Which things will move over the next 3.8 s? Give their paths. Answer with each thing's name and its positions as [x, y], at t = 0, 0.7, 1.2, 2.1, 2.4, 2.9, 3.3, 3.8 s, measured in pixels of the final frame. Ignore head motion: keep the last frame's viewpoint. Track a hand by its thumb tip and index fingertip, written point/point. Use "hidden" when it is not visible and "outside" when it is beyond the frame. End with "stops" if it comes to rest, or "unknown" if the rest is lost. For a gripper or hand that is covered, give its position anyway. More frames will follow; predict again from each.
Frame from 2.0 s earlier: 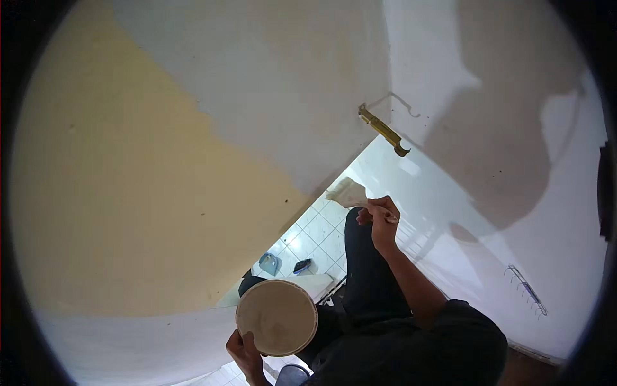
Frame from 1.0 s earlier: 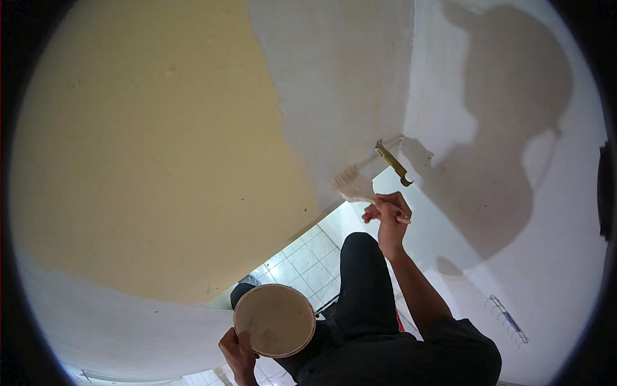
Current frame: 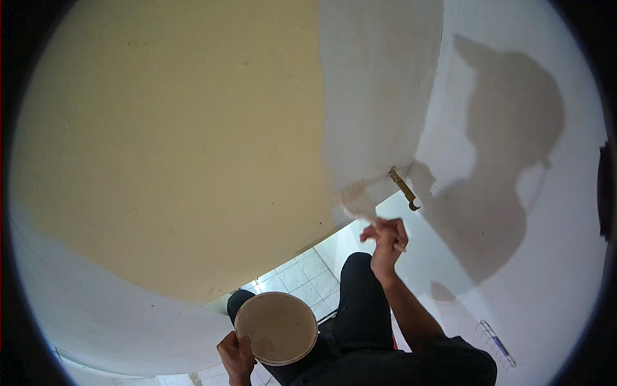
wide paintbrush with red-marked handle: [367, 214] [392, 113] [370, 236] [383, 195] [385, 211] [402, 194] [423, 185] [289, 316]
right hand: [381, 222]/[380, 224] [418, 124]/[412, 121] [379, 235]/[378, 237] [399, 203]/[396, 204] [390, 209]/[389, 214] [424, 203]/[421, 201] [444, 197]/[440, 193] [298, 321]/[299, 316]

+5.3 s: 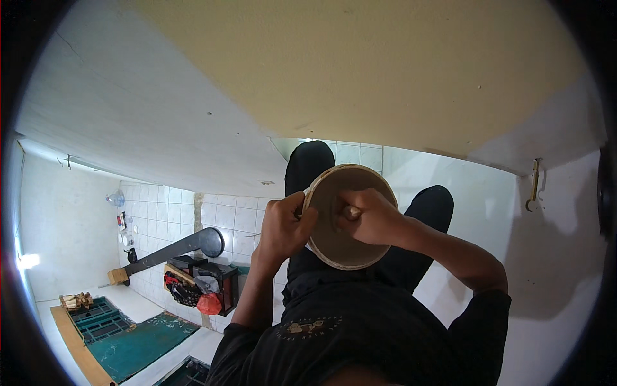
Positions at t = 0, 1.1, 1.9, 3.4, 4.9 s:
wide paintbrush with red-marked handle: [345, 211] [444, 213] hidden hidden hidden
left hand: [310, 207]/[301, 217] [309, 204]/[299, 212] [320, 205]/[310, 209] stops
right hand: [341, 220]/[344, 213] [458, 230]/[456, 233] unknown

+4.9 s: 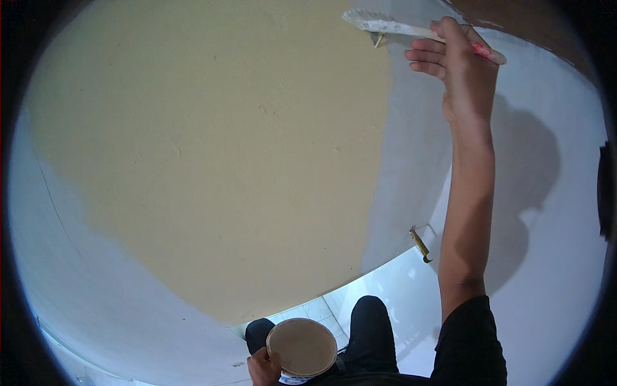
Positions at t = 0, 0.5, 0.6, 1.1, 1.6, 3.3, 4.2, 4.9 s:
wide paintbrush with red-marked handle: [424, 33] [431, 18] [430, 32] [435, 44] [451, 79] [406, 175] [392, 256] [300, 356]
left hand: [276, 349]/[272, 357] [275, 349]/[272, 358] [276, 348]/[272, 357] [273, 353]/[270, 360] [271, 353]/[270, 362] [271, 354]/[269, 362] [271, 357]/[268, 363] [274, 361]/[272, 367]
right hand: [436, 22]/[430, 29] outside/[425, 5] [455, 18]/[445, 28] [445, 41]/[440, 46] [466, 84]/[461, 87] [415, 166]/[409, 177] [406, 259]/[404, 260] [298, 362]/[290, 355]

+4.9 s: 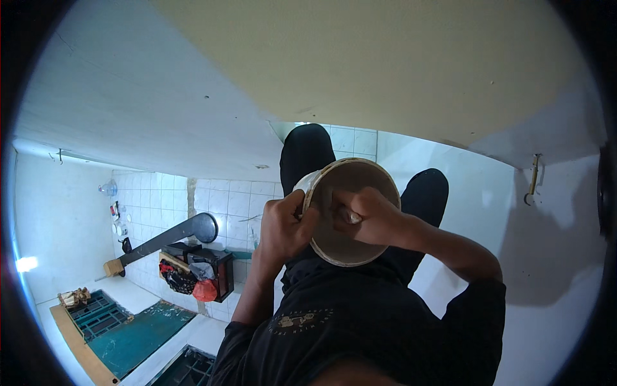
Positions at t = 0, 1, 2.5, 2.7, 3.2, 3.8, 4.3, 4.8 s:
round white paint bucket: [350, 212] [348, 210] [350, 207] [349, 206] [349, 203] [352, 201] [356, 203] [360, 205]
wide paintbrush with red-marked handle: [345, 213] [341, 205] [360, 190] [398, 197] [432, 210] hidden hidden hidden
left hand: [309, 206]/[302, 213] [307, 203]/[297, 214] [309, 199]/[302, 205] [311, 196]/[299, 206] [310, 189]/[299, 195] [321, 185]/[307, 192] [323, 184]/[309, 192] [328, 187]/[312, 194]
right hand: [338, 221]/[334, 206] [335, 216]/[324, 201] [355, 198]/[359, 191] [415, 198]/[411, 199] [452, 224]/[449, 234] unknown

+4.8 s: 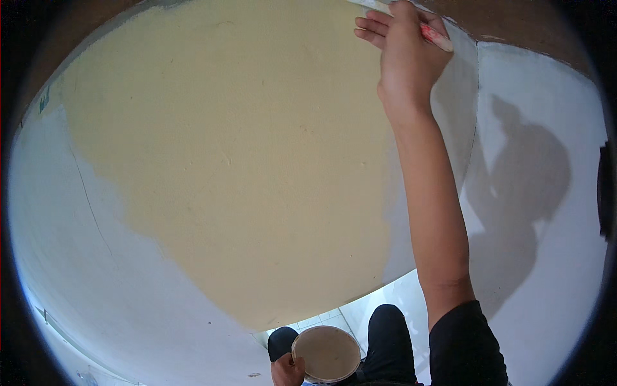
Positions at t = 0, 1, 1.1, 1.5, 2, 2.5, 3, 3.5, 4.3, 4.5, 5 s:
wide paintbrush with red-marked handle: [389, 9] [388, 9] [402, 6] [401, 57] [438, 27] [427, 55] [390, 167] [444, 60] [426, 71] [412, 85] [397, 90]
right hand: [399, 1]/[393, 5] outside/[397, 2] outside [408, 45]/[405, 55] outside/[401, 7] [432, 40]/[425, 55] [406, 158]/[402, 167] [426, 34]/[423, 46] [434, 66]/[432, 75] [419, 82]/[419, 84] [407, 91]/[406, 95]

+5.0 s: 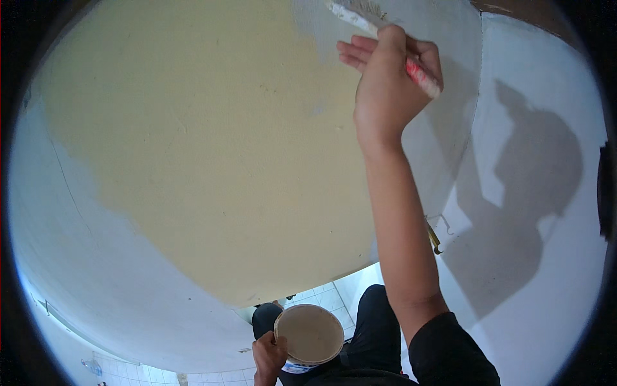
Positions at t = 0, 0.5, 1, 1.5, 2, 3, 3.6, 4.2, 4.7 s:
wide paintbrush with red-marked handle: [377, 31] [407, 31] [409, 45] [395, 126] [410, 98] [380, 248] [488, 83] [375, 271] [314, 333]
right hand: [389, 30]/[388, 37] [419, 35]/[418, 44] [420, 44]/[416, 53] [412, 125]/[412, 130] [425, 98]/[424, 105] [388, 239]/[390, 246] [439, 43]/[431, 56] [385, 272]/[387, 275] [315, 341]/[313, 336]

